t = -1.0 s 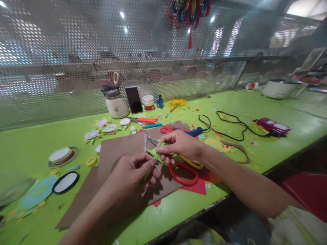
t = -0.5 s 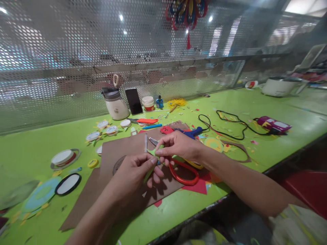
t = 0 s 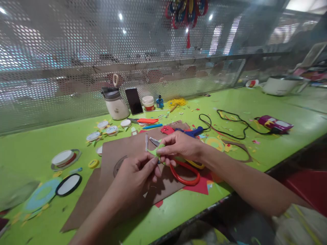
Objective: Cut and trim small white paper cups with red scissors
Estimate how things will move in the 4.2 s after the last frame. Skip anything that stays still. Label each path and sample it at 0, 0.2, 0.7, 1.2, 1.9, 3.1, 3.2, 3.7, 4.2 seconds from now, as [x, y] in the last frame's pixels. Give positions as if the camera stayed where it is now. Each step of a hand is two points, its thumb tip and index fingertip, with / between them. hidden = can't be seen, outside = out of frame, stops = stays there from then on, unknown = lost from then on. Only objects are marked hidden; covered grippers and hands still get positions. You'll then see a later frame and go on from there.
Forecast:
light green paper strip: [155, 152] [155, 152] [157, 150] [159, 150] [155, 153] [142, 152] [141, 153] [140, 145] [110, 138]
red-handled scissors: [179, 165] [179, 165] [179, 165] [179, 165] [179, 165] [179, 165] [179, 165] [179, 165] [173, 158]
left hand: [161, 158]/[161, 173] [162, 156]/[162, 169] [161, 155]/[162, 168] [162, 161]/[160, 165] [156, 159]/[149, 167] [139, 144]/[136, 154] [138, 143]/[135, 153] [150, 149]/[150, 153] [121, 142]/[116, 144]
right hand: [156, 153]/[160, 157] [154, 153]/[161, 157] [152, 156]/[160, 156] [156, 148]/[165, 149] [159, 146]/[163, 148] [148, 157]/[156, 159] [148, 157]/[155, 159] [148, 151]/[153, 153] [183, 171]/[173, 162]

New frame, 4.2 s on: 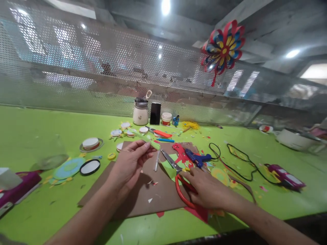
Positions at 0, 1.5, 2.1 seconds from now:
red-handled scissors: [179, 174] [172, 175] [174, 176]
right hand: [188, 189]/[180, 177] [160, 182]/[163, 175] [161, 182]/[162, 172]

